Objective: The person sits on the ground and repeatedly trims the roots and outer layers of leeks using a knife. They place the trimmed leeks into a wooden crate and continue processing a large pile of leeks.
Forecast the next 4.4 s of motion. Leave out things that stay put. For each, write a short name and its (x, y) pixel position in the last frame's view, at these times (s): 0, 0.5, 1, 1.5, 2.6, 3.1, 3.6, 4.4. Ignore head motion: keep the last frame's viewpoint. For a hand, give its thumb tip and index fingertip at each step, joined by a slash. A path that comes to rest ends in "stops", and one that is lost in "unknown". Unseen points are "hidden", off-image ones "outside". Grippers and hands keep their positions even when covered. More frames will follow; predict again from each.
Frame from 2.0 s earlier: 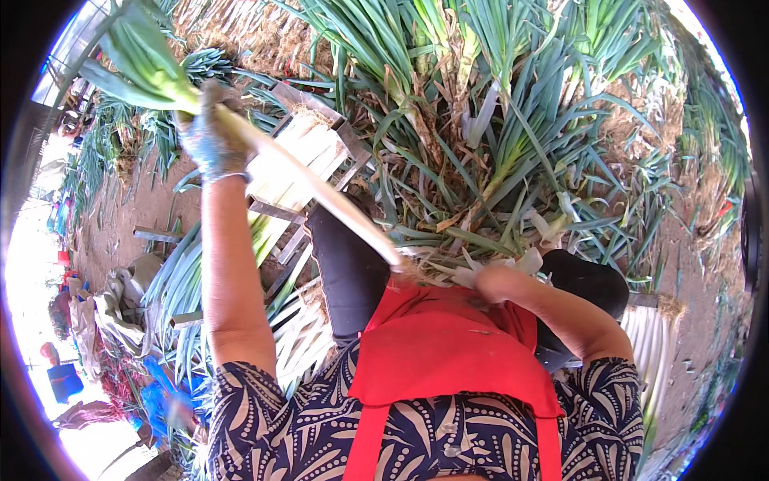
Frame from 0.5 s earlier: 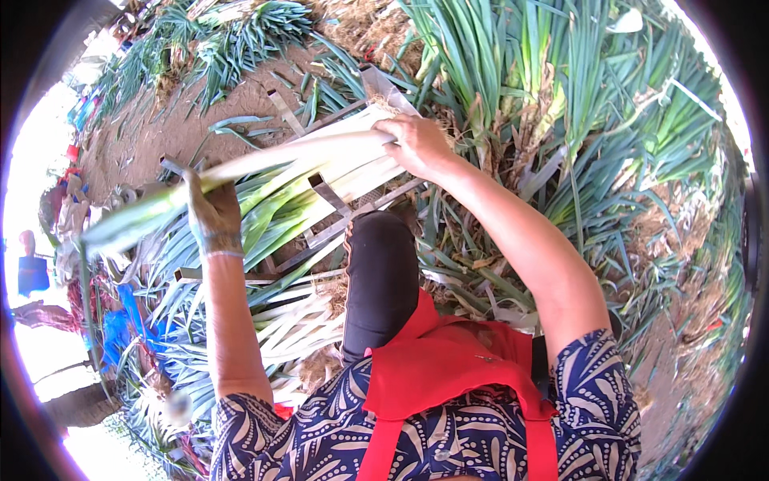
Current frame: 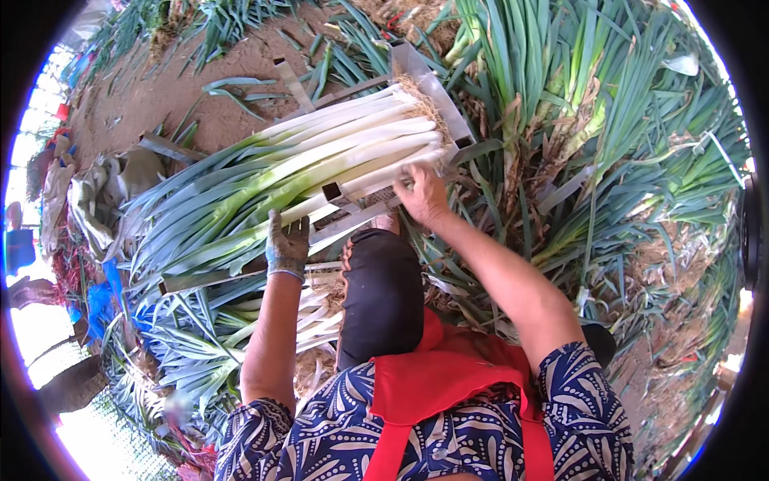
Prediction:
single peeled leek: (300, 210) (312, 204) (304, 214) (307, 217) (288, 226) (288, 226) (288, 226) hidden
bunch of peeled leeks: hidden hidden hidden hidden (284, 332) (283, 323) (279, 328) (348, 315)
left hand: (268, 211)/(279, 208) (272, 211)/(283, 209) (283, 216)/(291, 211) (299, 229)/(297, 231) (300, 346)/(291, 321) (293, 339)/(279, 316) (283, 335)/(273, 319) (361, 346)/(344, 288)
right hand: (393, 183)/(399, 176) (383, 163)/(385, 167) (385, 168)/(385, 170) (383, 170)/(389, 177) (481, 251)/(481, 250) (485, 277)/(485, 272) (504, 264)/(503, 257) (352, 336)/(346, 306)

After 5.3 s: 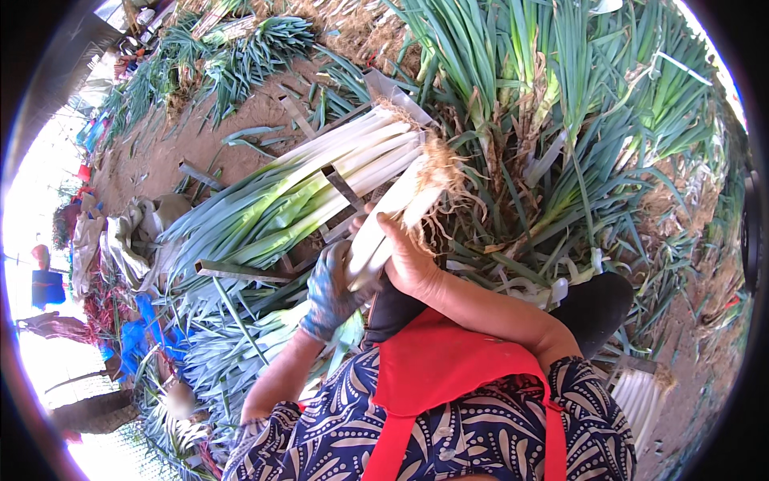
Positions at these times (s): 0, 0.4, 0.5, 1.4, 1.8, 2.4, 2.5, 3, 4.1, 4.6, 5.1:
bunch of peeled leeks: (364, 261) (362, 251) (364, 241) (254, 201) (113, 183) (314, 155) (311, 157) (313, 153) (307, 157) (301, 161) (301, 161)
pair of peeled leeks: hidden hidden hidden hidden hidden hidden hidden hidden hidden (325, 275) (342, 260)
left hand: (374, 288)/(346, 250) (372, 279)/(342, 244) (375, 267)/(340, 231) (275, 231)/(260, 205) (131, 183)/(118, 157) (318, 167)/(314, 145) (314, 165)/(308, 148) (317, 160)/(309, 150) (317, 161)/(308, 150) (359, 254)/(348, 237) (366, 262)/(352, 242)
right hand: (383, 215)/(368, 208) (413, 161)/(399, 161) (415, 148)/(403, 146) (402, 155)/(394, 133) (452, 192)/(441, 181) (493, 235)/(487, 229) (485, 236)/(479, 231) (465, 239)/(460, 237) (461, 254)/(457, 252) (474, 266)/(468, 261) (492, 282)/(488, 277)

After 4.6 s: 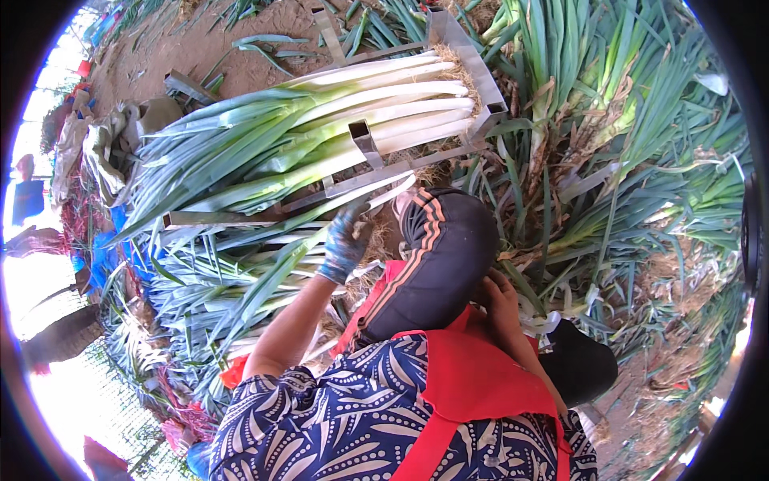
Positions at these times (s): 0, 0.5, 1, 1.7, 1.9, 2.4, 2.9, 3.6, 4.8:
pair of peeled leeks: (318, 238) (338, 209) (354, 218) (495, 291) (504, 309) (489, 307) (427, 252) (327, 90) (316, 100)
left hand: (363, 222)/(355, 199) (363, 218)/(354, 191) (362, 234)/(360, 207) (463, 307)/(461, 255) (469, 314)/(460, 263) (440, 290)/(450, 248) (365, 253)/(391, 178) (317, 117)/(319, 84) (300, 308)/(293, 276)
right hand: (487, 279)/(481, 268) (498, 301)/(495, 290) (484, 301)/(485, 277) (533, 281)/(556, 225) (553, 302)/(577, 238) (596, 287)/(594, 249) (613, 192)/(592, 170) (462, 268)/(477, 228) (481, 262)/(481, 238)

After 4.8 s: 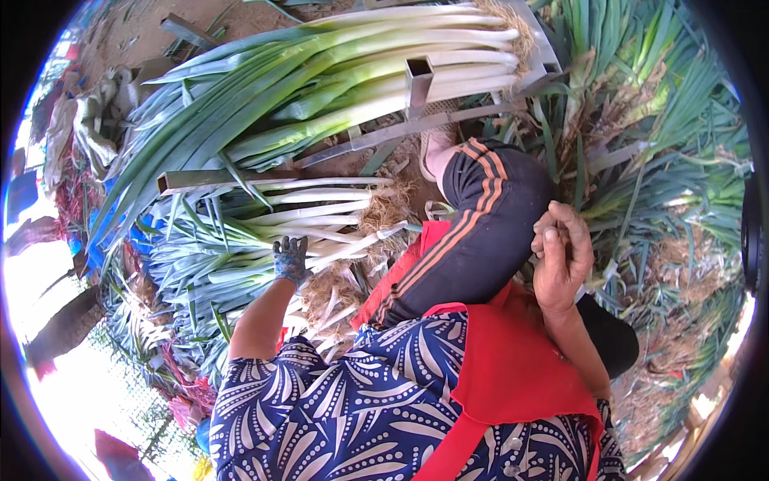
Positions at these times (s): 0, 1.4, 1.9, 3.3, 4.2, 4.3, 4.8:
bunch of peeled leeks: (294, 250) (425, 190) (457, 176) (240, 60) (326, 69) (327, 68) (365, 59)
left hand: (313, 273)/(305, 239) (450, 256)/(478, 207) (486, 262)/(492, 220) (255, 83)/(248, 52) (337, 80)/(335, 47) (338, 80)/(336, 46) (385, 70)/(396, 35)
right hand: (546, 231)/(551, 205) (537, 215)/(539, 165) (613, 250)/(627, 159) (546, 218)/(571, 169) (412, 60)/(412, 80) (409, 58)/(408, 77) (485, 68)/(473, 78)

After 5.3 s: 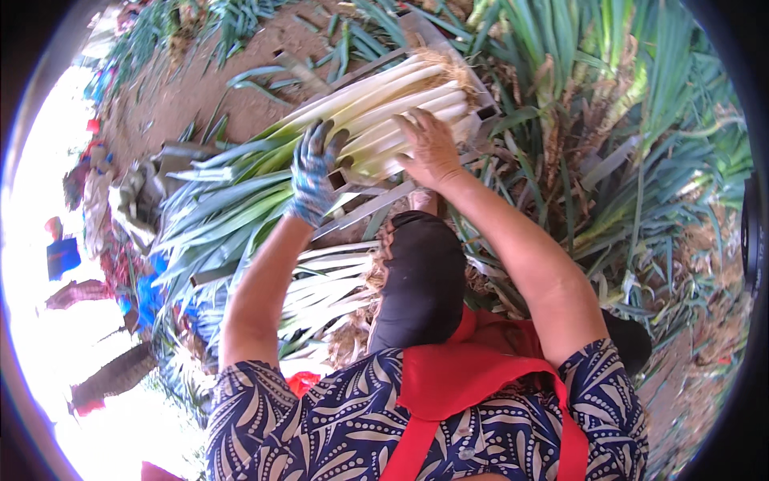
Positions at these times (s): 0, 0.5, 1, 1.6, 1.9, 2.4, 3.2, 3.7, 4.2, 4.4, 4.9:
bunch of peeled leeks: (336, 135) (321, 142) stops
torn green leek leaf: hidden hidden hidden hidden hidden (247, 291) (278, 254) (283, 272) (299, 316) hidden hidden
left hand: (350, 172)/(346, 145) (280, 251)/(288, 249) (261, 251)/(268, 241) (210, 190)/(222, 203) (211, 174)/(216, 183) (300, 242)/(303, 244) (290, 239)/(297, 237) (301, 282)/(305, 280) (329, 368)/(338, 361) (347, 382)/(344, 370) (321, 187)/(318, 156)
right hand: (401, 154)/(400, 118) (412, 150)/(404, 111) (419, 151)/(407, 110) (419, 137)/(405, 103) (415, 132)/(401, 100) (415, 129)/(402, 101) (412, 126)/(402, 103) (418, 129)/(405, 103) (418, 131)/(405, 104) (415, 131)/(404, 105) (411, 169)/(412, 135)

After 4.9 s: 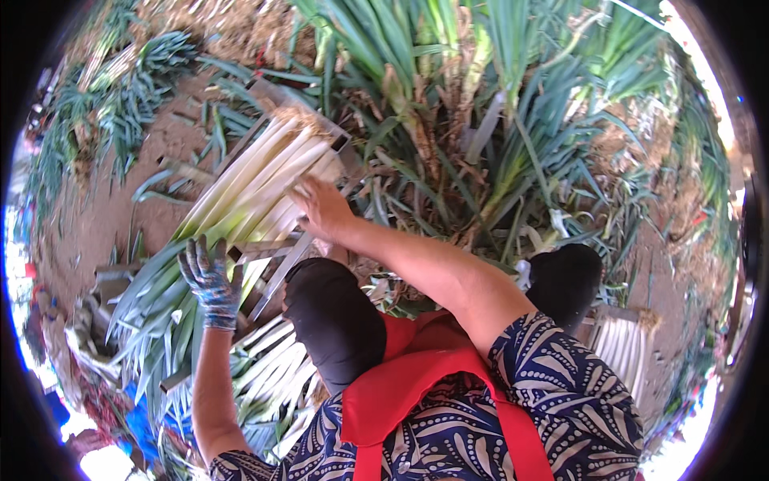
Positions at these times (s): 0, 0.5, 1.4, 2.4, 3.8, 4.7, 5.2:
single unpeeled leek: hidden (470, 74) (468, 64) (482, 110) (463, 100) (692, 186) (688, 196)
bunch of unpeeled leeks: (460, 60) (460, 60) (457, 59) (469, 98) (469, 98) (469, 98) (466, 146)
left hand: (235, 266)/(220, 240) (204, 227)/(189, 208) (503, 228)/(506, 200) (507, 241)/(509, 216) (498, 190)/(494, 166) (501, 262)/(510, 244) (504, 133)/(492, 104)
right hand: (303, 221)/(291, 190) (472, 255)/(475, 242) (446, 118)/(467, 114) (473, 204)/(471, 204) (457, 173)/(457, 164) (656, 191)/(617, 168) (564, 219)/(556, 205)

